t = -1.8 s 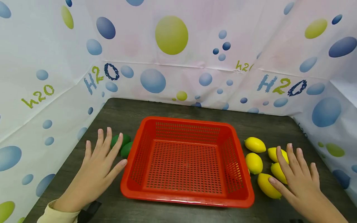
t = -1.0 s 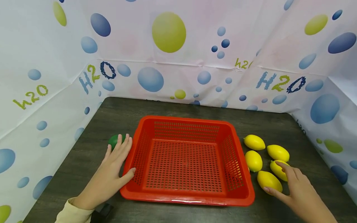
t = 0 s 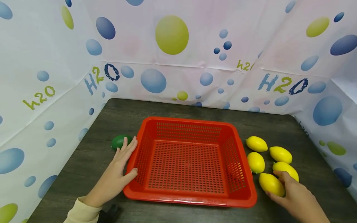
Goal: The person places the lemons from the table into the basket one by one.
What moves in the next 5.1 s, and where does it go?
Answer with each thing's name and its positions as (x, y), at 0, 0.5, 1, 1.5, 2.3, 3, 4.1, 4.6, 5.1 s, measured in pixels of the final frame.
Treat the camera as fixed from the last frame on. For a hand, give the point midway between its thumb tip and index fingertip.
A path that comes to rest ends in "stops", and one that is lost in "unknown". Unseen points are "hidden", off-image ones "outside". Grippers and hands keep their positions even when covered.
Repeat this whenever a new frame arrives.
yellow lemon: (272, 185) (274, 182) (279, 176) (279, 166) (269, 152) (259, 144) (233, 134) (220, 133) (213, 133)
right hand: (271, 186) (275, 182) (281, 176) (282, 167) (270, 151) (259, 143) (233, 135) (221, 133) (214, 133)

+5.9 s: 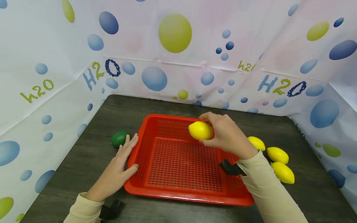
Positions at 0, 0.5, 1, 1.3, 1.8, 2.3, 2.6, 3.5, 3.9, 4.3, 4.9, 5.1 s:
yellow lemon: (201, 131) (191, 130) (184, 131) (176, 136) (169, 139) (166, 139) (165, 139) stops
right hand: (200, 131) (190, 130) (182, 131) (175, 136) (168, 138) (165, 139) (164, 139) (163, 140) stops

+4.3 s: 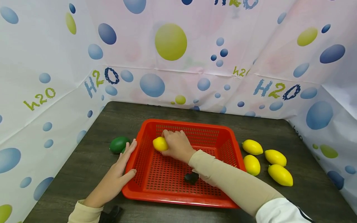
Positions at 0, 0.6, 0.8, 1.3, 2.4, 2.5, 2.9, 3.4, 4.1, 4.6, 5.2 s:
right hand: (161, 146) (159, 146) (159, 145) (158, 144) (158, 141) (160, 138) (167, 128) (189, 124) (201, 121) (213, 122) (232, 127)

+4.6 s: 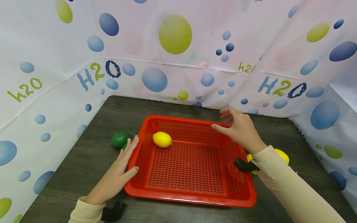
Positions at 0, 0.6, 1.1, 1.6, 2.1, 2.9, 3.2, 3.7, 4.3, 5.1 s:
yellow lemon: (254, 164) (254, 164) (254, 164) (254, 164) (254, 164) (254, 164) (257, 166) (257, 166) (258, 163) (266, 150)
right hand: (216, 120) (235, 126) (243, 131) (247, 139) (251, 146) (254, 159) (254, 162) (254, 164) (258, 163) (267, 150)

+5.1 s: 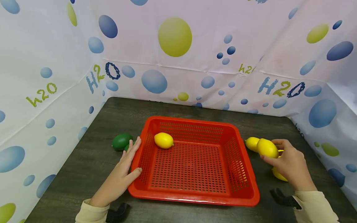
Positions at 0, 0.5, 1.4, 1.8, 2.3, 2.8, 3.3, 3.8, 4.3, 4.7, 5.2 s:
yellow lemon: (267, 149) (265, 138) (251, 130) (246, 128) (240, 127) (230, 126) (221, 126) (213, 126) (205, 126) (201, 127) (196, 127)
right hand: (268, 149) (266, 138) (251, 130) (246, 128) (239, 127) (230, 126) (221, 126) (212, 126) (205, 127) (201, 127) (196, 127)

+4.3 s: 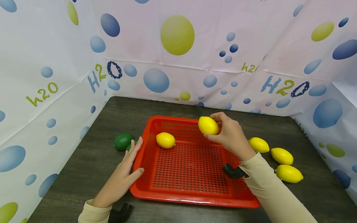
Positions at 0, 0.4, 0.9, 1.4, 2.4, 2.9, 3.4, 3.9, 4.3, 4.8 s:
yellow lemon: (208, 126) (203, 127) (198, 127) (195, 128) (185, 135) (179, 138) (174, 142) (170, 147) (168, 148) (165, 152)
right hand: (207, 127) (203, 127) (198, 127) (194, 128) (184, 135) (177, 139) (172, 142) (168, 147) (166, 149) (164, 152)

